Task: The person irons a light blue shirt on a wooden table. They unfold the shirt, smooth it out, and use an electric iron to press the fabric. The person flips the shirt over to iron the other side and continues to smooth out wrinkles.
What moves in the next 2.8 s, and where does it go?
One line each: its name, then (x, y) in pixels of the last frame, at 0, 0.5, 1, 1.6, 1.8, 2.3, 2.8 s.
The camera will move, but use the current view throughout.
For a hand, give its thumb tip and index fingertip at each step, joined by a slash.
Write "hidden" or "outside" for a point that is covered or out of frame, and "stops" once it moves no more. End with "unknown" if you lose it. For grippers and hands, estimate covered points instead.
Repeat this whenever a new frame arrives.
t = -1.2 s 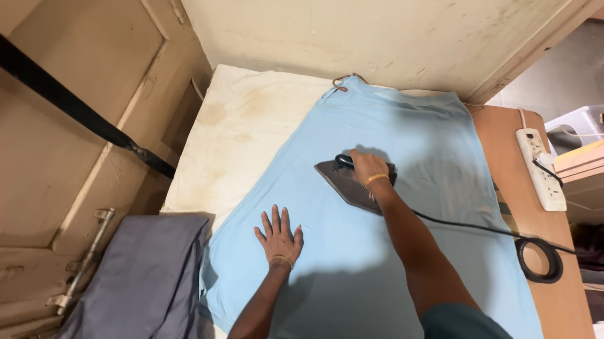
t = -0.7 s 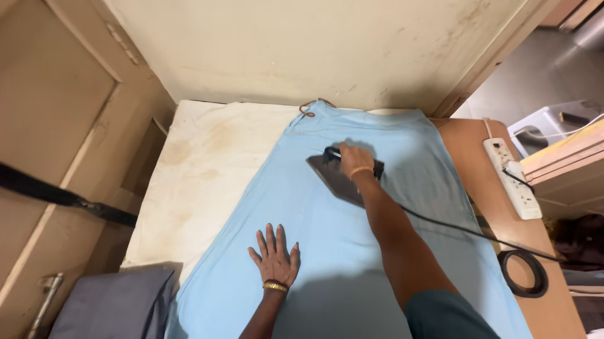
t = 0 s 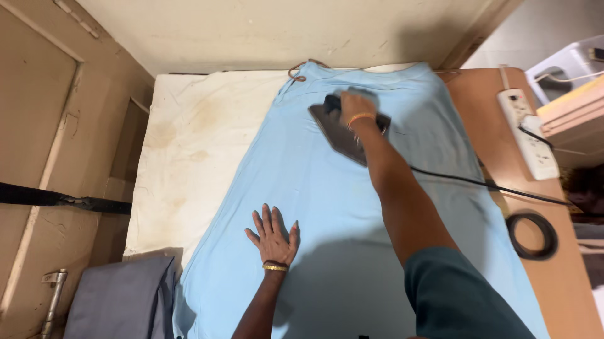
black electric iron: (348, 129) (381, 199) (394, 142) (408, 162) (421, 199) (433, 184) (433, 175)
left hand: (295, 226)/(273, 209) (292, 232)/(273, 213) (312, 221)/(296, 198) (316, 227)/(296, 202) (320, 233)/(300, 207) (352, 243)/(340, 219) (344, 240)/(346, 221)
right hand: (336, 114)/(344, 101) (377, 190)/(380, 174) (392, 124)/(400, 113) (410, 142)/(417, 131) (425, 181)/(431, 170) (438, 163)/(444, 156) (427, 158)/(442, 147)

